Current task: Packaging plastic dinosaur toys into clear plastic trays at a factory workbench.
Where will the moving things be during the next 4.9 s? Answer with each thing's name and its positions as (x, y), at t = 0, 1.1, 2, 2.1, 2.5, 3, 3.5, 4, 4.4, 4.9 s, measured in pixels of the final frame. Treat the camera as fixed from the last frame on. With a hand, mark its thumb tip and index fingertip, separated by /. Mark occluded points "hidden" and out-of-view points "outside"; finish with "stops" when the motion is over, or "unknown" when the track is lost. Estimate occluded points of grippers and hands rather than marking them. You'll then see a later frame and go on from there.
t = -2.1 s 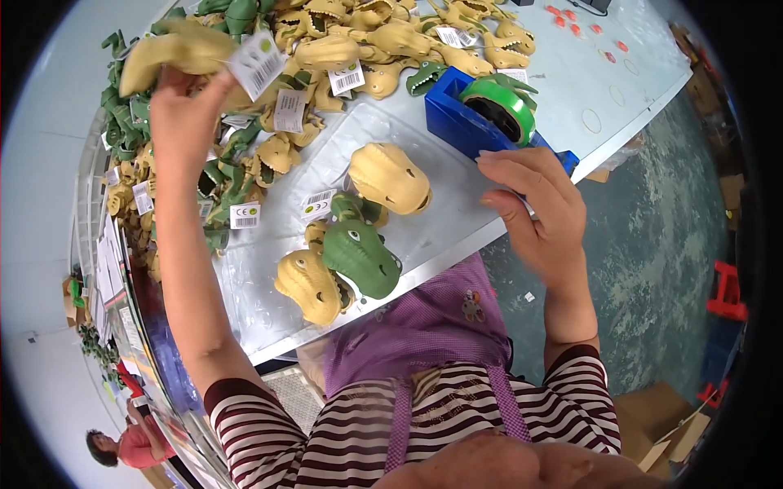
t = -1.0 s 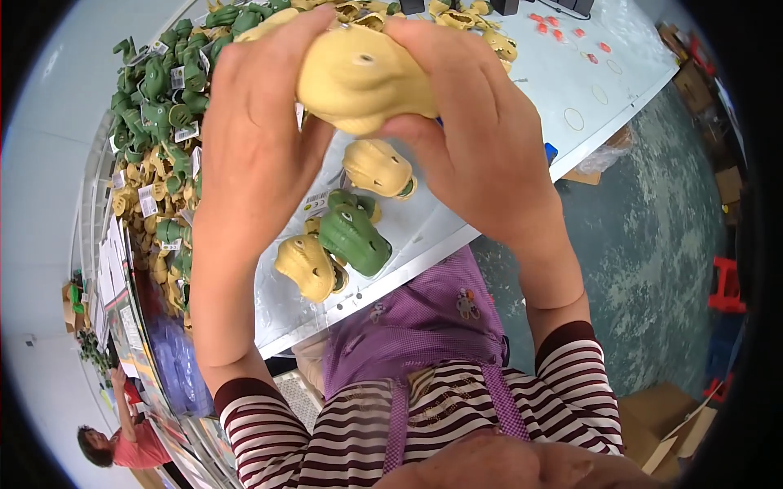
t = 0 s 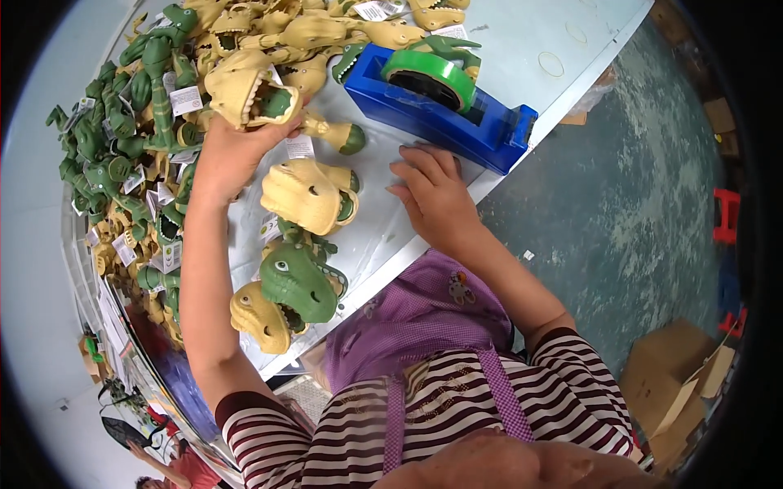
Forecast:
yellow toy dinosaur: (269, 100) (317, 121) (318, 114) (325, 111) (329, 118) stops
yellow toy dinosaur: hidden hidden hidden hidden hidden (215, 191) (229, 172) (157, 198) (196, 206) (208, 205)
left hand: (294, 115)/(292, 95) (320, 144)/(327, 116) (329, 143)/(334, 121) (335, 141)/(339, 118) (268, 151)/(265, 102) (256, 258)/(248, 241) (234, 180)/(212, 160) (140, 198)/(146, 187) (211, 206)/(208, 186) (232, 216)/(228, 195)
right hand: (397, 189)/(398, 169) (373, 175)/(355, 152) (381, 171)/(367, 151) (383, 167)/(368, 145) (384, 156)/(374, 139) (396, 149)/(380, 128) (391, 151)/(382, 135) (401, 152)/(393, 138) (403, 155)/(396, 141) (405, 158)/(396, 143)

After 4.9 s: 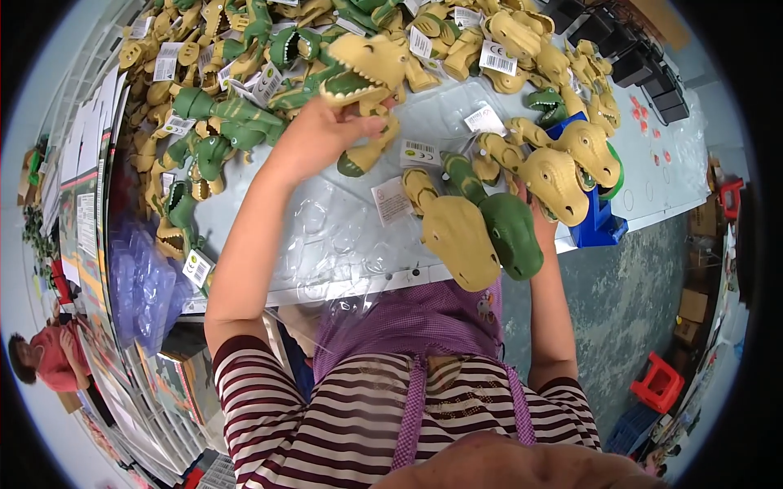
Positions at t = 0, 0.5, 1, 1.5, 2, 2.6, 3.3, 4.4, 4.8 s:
yellow toy dinosaur: (365, 88) (376, 91) (439, 148) (433, 157) (418, 123) (384, 148) (393, 157) (358, 156) (300, 80)
left hand: (379, 119)/(383, 98) (374, 119)/(374, 95) (408, 148)/(420, 116) (402, 154)/(426, 126) (401, 145)/(410, 115) (403, 159)/(410, 124) (398, 153)/(395, 142) (392, 179)/(397, 151) (337, 77)/(336, 95)

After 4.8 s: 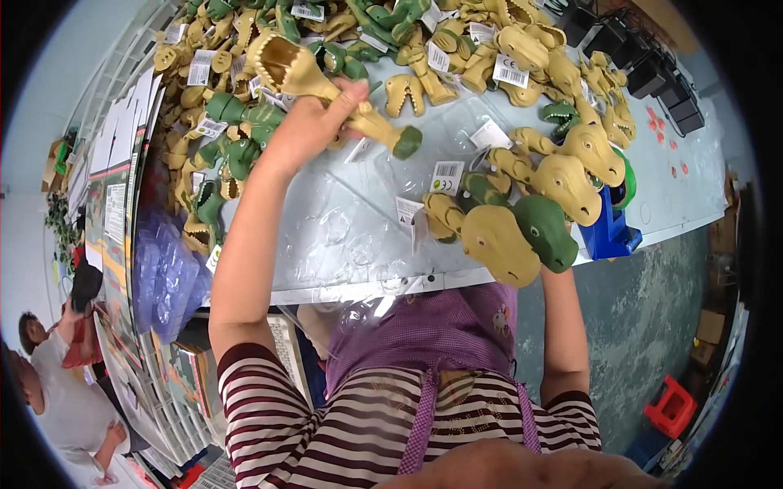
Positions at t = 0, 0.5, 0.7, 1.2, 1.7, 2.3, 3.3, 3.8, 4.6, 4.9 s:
yellow toy dinosaur: (581, 150) (581, 150) (581, 150) (581, 150) (581, 150) (581, 150) (581, 150) (581, 150) (558, 112) (551, 80)
yellow toy dinosaur: (324, 88) (367, 142) (400, 222) (427, 235) (383, 193) (347, 187) (396, 158) (370, 145) (355, 148) (356, 155)
clear plastic tray holding dinosaurs: (475, 169) (475, 169) (475, 169) (475, 169) (475, 169) (475, 169) (475, 169) (473, 180) (485, 185) (495, 171)
green toy dinosaur: (538, 226) (538, 226) (538, 226) (538, 226) (538, 226) (538, 226) (538, 226) (538, 226) (552, 204) (571, 168)
yellow toy dinosaur: (557, 183) (557, 183) (557, 183) (557, 183) (557, 183) (557, 183) (557, 183) (557, 183) (554, 155) (559, 123)
yellow toy dinosaur: (492, 240) (492, 240) (492, 240) (492, 240) (492, 240) (492, 240) (492, 240) (492, 240) (528, 247) (561, 216)
left hand: (358, 86)/(358, 104) (400, 144)/(391, 144) (412, 185)/(413, 173) (401, 200)/(410, 189) (410, 192)/(422, 152) (386, 184)/(388, 163) (402, 179)/(403, 158) (393, 171)/(392, 146) (369, 180)/(366, 163) (371, 190)/(368, 170)
right hand: (526, 201)/(529, 184) (530, 206)/(532, 185) (522, 205)/(529, 185) (524, 198)/(533, 173) (518, 187)/(524, 168) (521, 195)/(522, 179) (523, 189)/(525, 171) (522, 216)/(532, 193) (519, 233)/(515, 214) (537, 211)/(533, 192)

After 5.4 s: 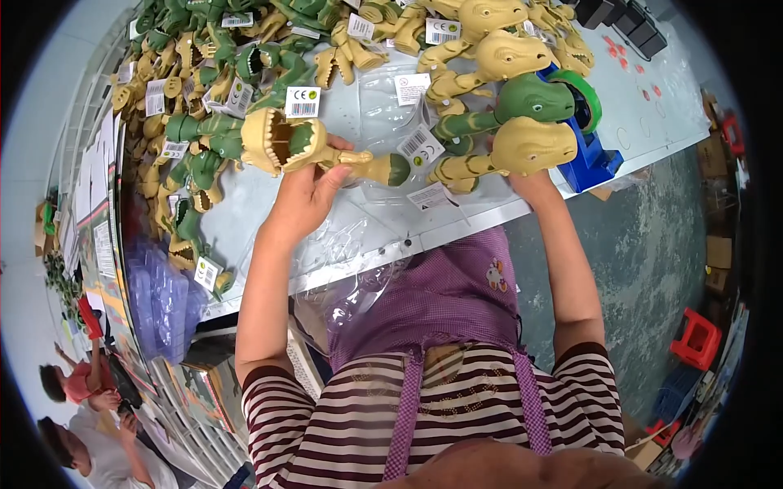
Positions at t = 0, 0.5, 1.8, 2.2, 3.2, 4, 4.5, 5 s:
yellow toy dinosaur: (312, 149) (393, 133) (464, 143) (425, 140) (414, 145) (433, 146) stops
yellow toy dinosaur: (290, 123) (290, 123) (290, 123) (290, 123) (290, 123) (289, 102) (275, 97) (243, 116)
left hand: (344, 167)/(345, 151) (384, 176)/(385, 146) (416, 186)/(418, 156) (409, 186)/(410, 155) (387, 192)/(384, 160) (298, 128)/(300, 92) (276, 118)/(267, 79) (196, 113)/(212, 93)
right hand: (496, 154)/(489, 137) (494, 157)/(486, 134) (484, 154)/(480, 134) (481, 160)/(485, 132) (487, 155)/(486, 125) (491, 156)/(486, 135) (495, 151)/(498, 115) (497, 150)/(500, 111)

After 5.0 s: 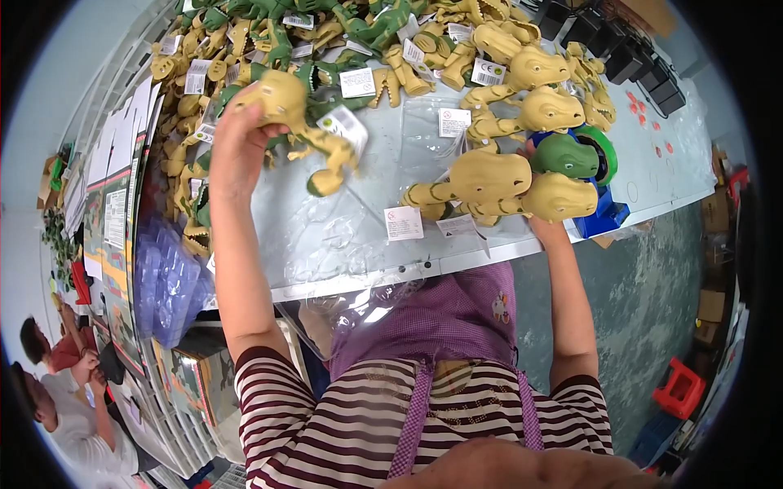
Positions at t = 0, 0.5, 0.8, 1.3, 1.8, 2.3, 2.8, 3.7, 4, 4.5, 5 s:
yellow toy dinosaur: (294, 116) (361, 152) (302, 104) (332, 113) (306, 102) (316, 106) (441, 103) (489, 107) (490, 118) (471, 117) (482, 116)
left hand: (250, 102)/(266, 86) (311, 101)/(332, 83) (275, 94)/(292, 70) (314, 102)/(276, 73) (329, 115)/(321, 95) (353, 115)/(355, 112) (459, 145)/(460, 123) (504, 119)/(485, 116) (492, 130)/(492, 122) (470, 148)/(478, 116) (454, 167)/(455, 135)

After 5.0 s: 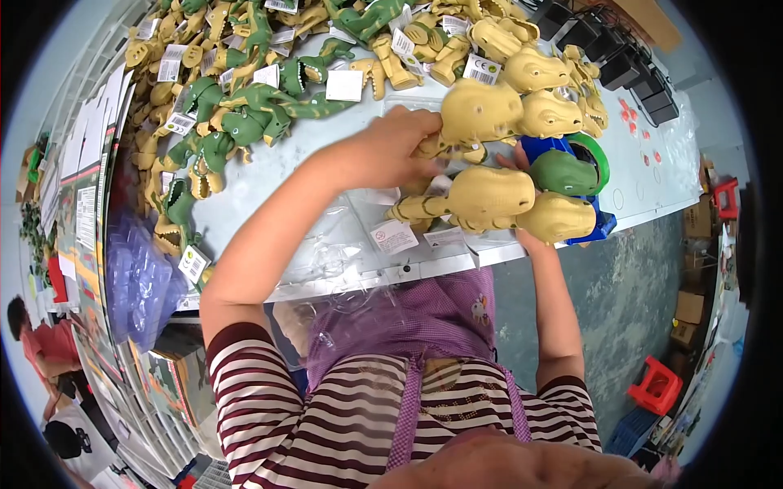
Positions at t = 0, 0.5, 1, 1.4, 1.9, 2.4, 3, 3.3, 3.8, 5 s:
yellow toy dinosaur: (529, 73) (529, 73) (529, 73) (529, 73) (529, 73) (529, 73) (529, 73) (529, 73) (469, 56) hidden
yellow toy dinosaur: (475, 197) (475, 197) (475, 197) (475, 197) (475, 197) (475, 197) (475, 197) (475, 197) (482, 225) (498, 218)
yellow toy dinosaur: (475, 117) (464, 152) (467, 137) (431, 136) (486, 131) (468, 138) (475, 124) (468, 125) (435, 124) (408, 127)
clear plastic tray holding dinosaurs: (465, 169) (465, 169) (465, 169) (465, 169) (465, 169) (465, 169) (465, 169) (455, 179) (433, 191) (422, 195)
green toy dinosaur: (558, 174) (558, 174) (558, 174) (558, 174) (558, 174) (558, 174) (558, 174) (558, 174) (528, 149) (508, 115)
yellow toy dinosaur: (546, 116) (546, 116) (546, 116) (546, 116) (546, 116) (546, 116) (546, 116) (546, 116) (506, 100) (467, 82)
yellow toy dinosaur: (546, 218) (546, 218) (546, 218) (546, 218) (546, 218) (546, 218) (546, 218) (546, 218) (557, 193) (548, 151)
left hand: (440, 169)/(443, 135) (419, 193)/(427, 173) (419, 188)/(420, 169) (409, 189)/(419, 167) (417, 183)/(423, 162) (420, 190)/(430, 158) (419, 179)/(420, 144) (413, 185)/(411, 149) (404, 203)/(399, 161) (435, 182)/(434, 162)
right hand: (500, 194)/(518, 151) (507, 194)/(524, 152) (507, 192)/(521, 153) (508, 187)/(520, 148) (509, 186)/(520, 148) (506, 197)/(523, 154) (507, 187)/(517, 149) (512, 194)/(517, 163) (496, 221)/(499, 193) (497, 185)/(489, 160)

